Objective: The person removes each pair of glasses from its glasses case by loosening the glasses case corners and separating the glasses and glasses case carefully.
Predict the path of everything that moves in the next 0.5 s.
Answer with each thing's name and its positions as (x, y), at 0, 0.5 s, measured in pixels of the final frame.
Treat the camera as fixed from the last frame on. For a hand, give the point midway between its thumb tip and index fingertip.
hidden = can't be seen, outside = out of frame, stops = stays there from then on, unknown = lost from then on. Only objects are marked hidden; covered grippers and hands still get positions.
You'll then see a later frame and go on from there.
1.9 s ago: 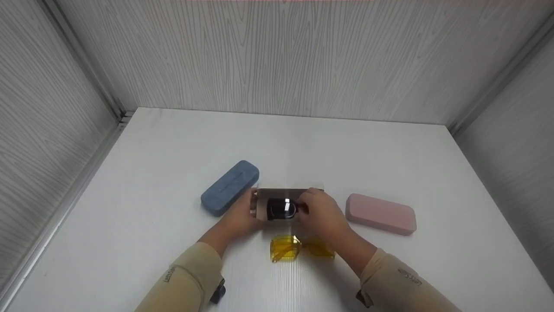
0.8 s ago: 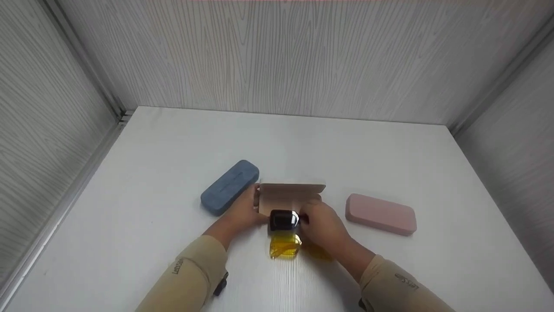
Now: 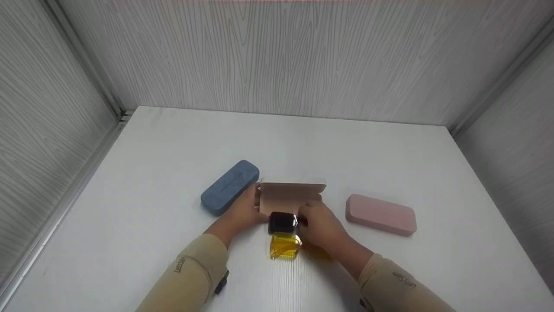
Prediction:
right hand: (296, 219) (306, 199)

